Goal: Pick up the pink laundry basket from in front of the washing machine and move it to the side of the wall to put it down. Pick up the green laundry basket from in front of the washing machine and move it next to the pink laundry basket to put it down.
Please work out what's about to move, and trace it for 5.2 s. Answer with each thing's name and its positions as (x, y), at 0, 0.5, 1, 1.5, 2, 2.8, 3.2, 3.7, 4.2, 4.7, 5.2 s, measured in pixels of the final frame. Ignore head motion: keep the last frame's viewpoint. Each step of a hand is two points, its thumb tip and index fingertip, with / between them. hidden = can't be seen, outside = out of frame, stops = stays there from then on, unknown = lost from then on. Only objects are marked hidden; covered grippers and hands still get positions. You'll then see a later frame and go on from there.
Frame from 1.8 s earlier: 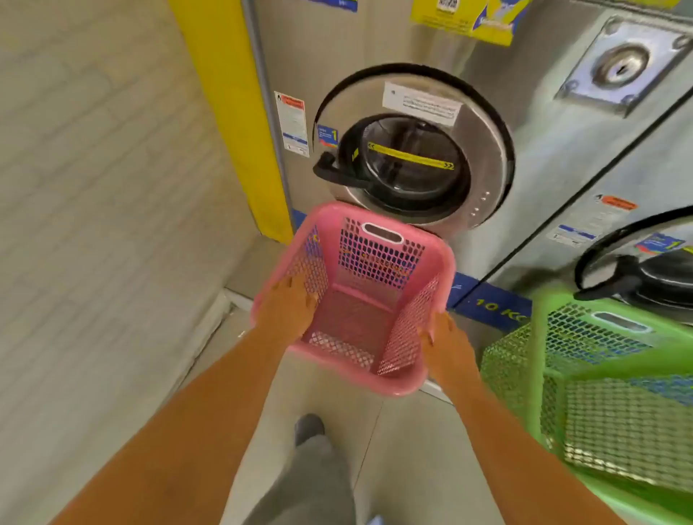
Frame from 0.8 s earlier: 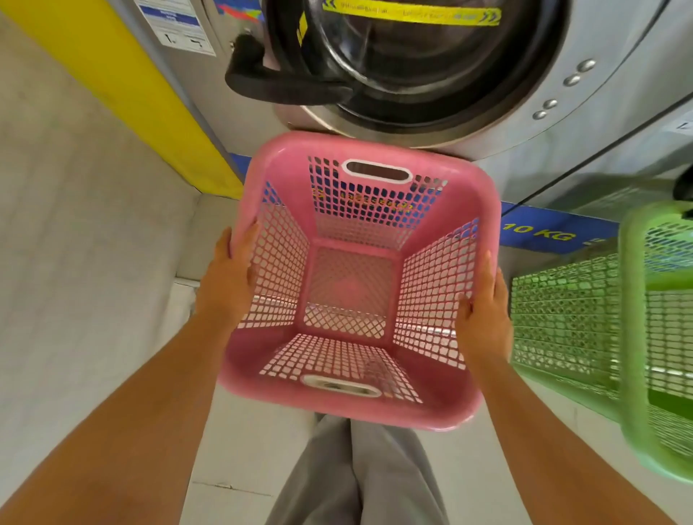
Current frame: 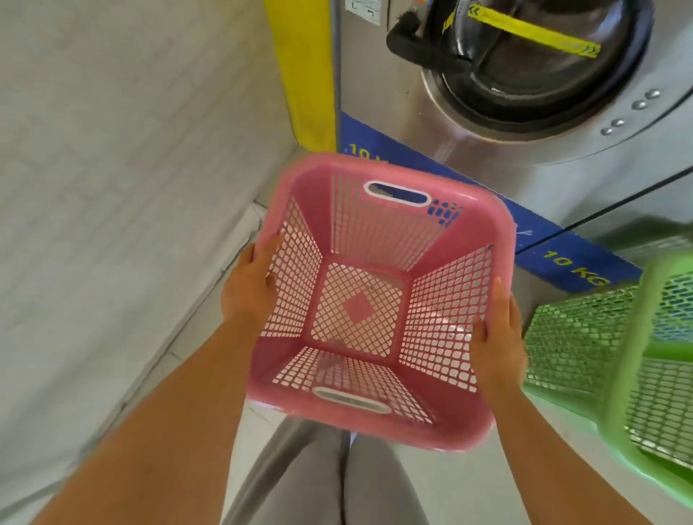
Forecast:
pink laundry basket: (374, 303) (295, 415) (222, 461) (227, 422) (226, 423) (207, 410) stops
green laundry basket: (623, 363) (623, 363) (623, 363) (623, 363) (623, 363) (623, 363) (623, 363) (623, 363) (623, 363) (637, 371) (634, 399)
left hand: (266, 275)/(276, 232) (159, 472)/(152, 420) outside/(79, 521) (119, 510)/(105, 479) (145, 520)/(122, 492) outside outside outside/(662, 428) (668, 389)/(638, 345) (628, 361)/(625, 316) (613, 397)/(606, 350)
right hand: (479, 322)/(497, 278) (395, 401)/(392, 355) (282, 428)/(261, 397) (275, 393)/(261, 366) (276, 427)/(271, 391) outside outside outside outside outside outside

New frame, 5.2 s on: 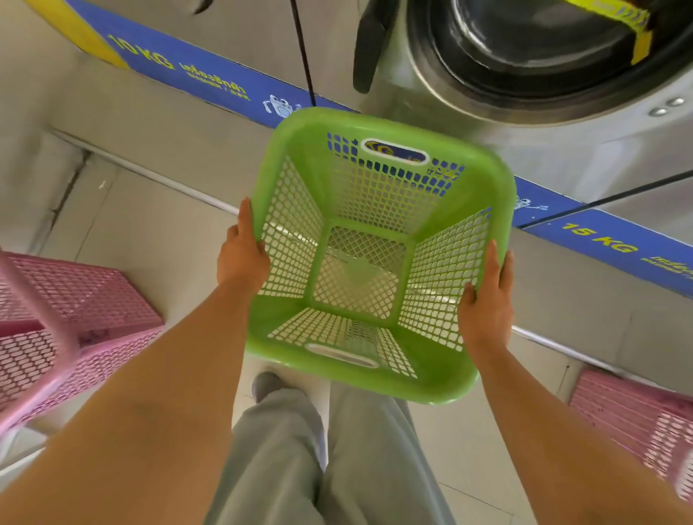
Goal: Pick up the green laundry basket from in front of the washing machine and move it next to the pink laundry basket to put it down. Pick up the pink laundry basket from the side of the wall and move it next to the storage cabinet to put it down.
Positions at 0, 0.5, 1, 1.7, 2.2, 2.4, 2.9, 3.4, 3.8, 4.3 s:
pink laundry basket: (60, 330) (60, 330) (60, 330) (60, 330) (60, 330) (60, 330) (60, 330) (60, 330) (50, 324) (32, 373)
green laundry basket: (374, 258) (256, 323) (192, 345) (197, 331) (182, 333) stops
left hand: (257, 245)/(242, 198) (128, 356)/(94, 327) (90, 400)/(70, 383) (122, 385)/(94, 375) (117, 399)/(87, 393) (79, 434)/(50, 428) outside outside outside outside
right hand: (471, 288)/(494, 243) (352, 327)/(353, 279) (267, 326)/(254, 290) (263, 310)/(251, 278) (227, 346)/(224, 312) (191, 375)/(190, 338) (30, 409)/(35, 371) (8, 345)/(7, 313) (28, 309)/outside outside

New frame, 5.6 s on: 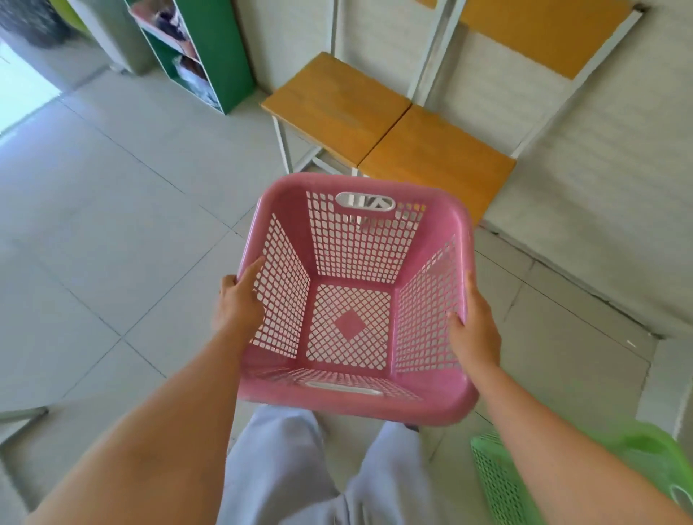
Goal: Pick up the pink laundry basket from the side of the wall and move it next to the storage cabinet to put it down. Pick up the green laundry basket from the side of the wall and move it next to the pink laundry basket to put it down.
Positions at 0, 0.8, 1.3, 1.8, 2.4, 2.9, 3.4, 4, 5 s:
pink laundry basket: (355, 301) (169, 144) (132, 71) (141, 23) (201, 33) (230, 42) (243, 47) (238, 35) (238, 35)
left hand: (247, 294)/(261, 255) (67, 148)/(72, 117) (52, 58)/(62, 39) outside (156, 14)/(172, 10) (191, 28)/(203, 21) (210, 34)/(217, 21) (209, 29)/(213, 19) (228, 66)/(251, 68)
right hand: (455, 310)/(475, 266) (255, 139)/(260, 99) (207, 77)/(215, 43) (197, 44)/(209, 12) (242, 60)/(255, 37) (265, 71)/(278, 54) (274, 79)/(287, 61) (242, 60)/(260, 55) (208, 133)/(233, 150)

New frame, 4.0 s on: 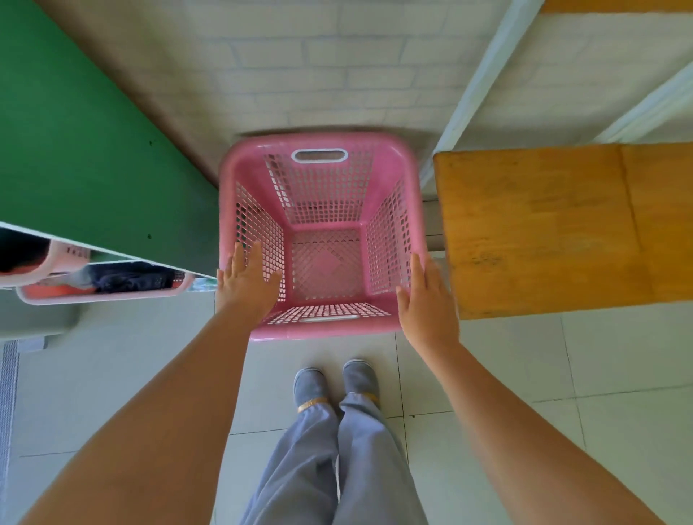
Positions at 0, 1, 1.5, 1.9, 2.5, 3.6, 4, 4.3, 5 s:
left hand: (276, 267)/(253, 238) outside outside outside outside outside outside outside outside
right hand: (401, 287)/(417, 254) outside outside outside outside outside outside outside outside

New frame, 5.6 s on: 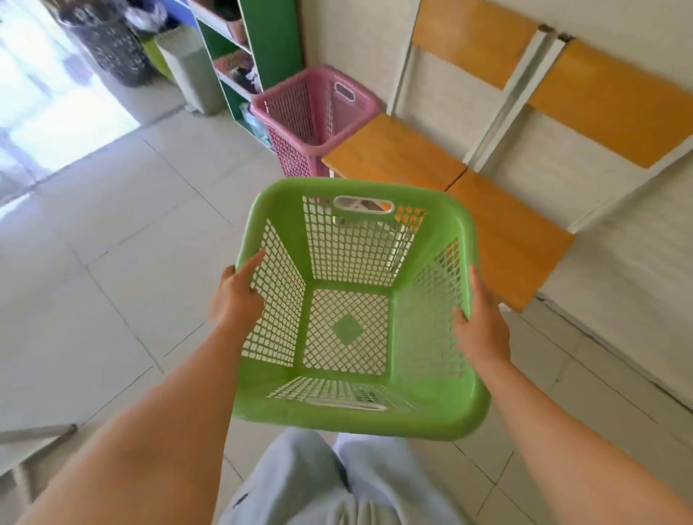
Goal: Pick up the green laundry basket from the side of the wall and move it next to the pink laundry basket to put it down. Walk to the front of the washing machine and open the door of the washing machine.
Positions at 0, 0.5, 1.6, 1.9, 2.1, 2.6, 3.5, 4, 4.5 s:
green laundry basket: (357, 311) (283, 208) (273, 0) (291, 17) (296, 29) (309, 69) (310, 84) stops
left hand: (246, 296)/(261, 249) (178, 197)/(189, 156) outside outside outside (273, 48)/(288, 35) (285, 72)/(294, 63) (304, 58)/(315, 54) (350, 128)/(368, 130)
right hand: (459, 307)/(475, 264) (361, 191)/(370, 148) (327, 25)/outside (335, 37)/(354, 11) (334, 49)/(353, 28) (341, 89)/(357, 73) (323, 101)/(341, 99) (318, 108)/(340, 113) (336, 196)/(359, 212)

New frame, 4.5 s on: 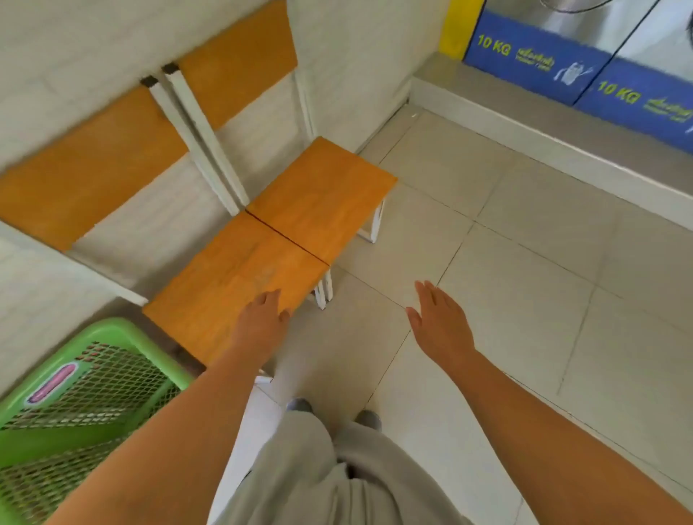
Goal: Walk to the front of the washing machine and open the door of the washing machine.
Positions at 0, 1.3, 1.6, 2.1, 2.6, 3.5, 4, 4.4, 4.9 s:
left hand: (288, 307)/(277, 287) (597, 64)/(589, 65) (623, 36)/(613, 38) outside outside outside outside outside outside
right hand: (411, 307)/(421, 280) outside outside outside outside outside outside outside outside

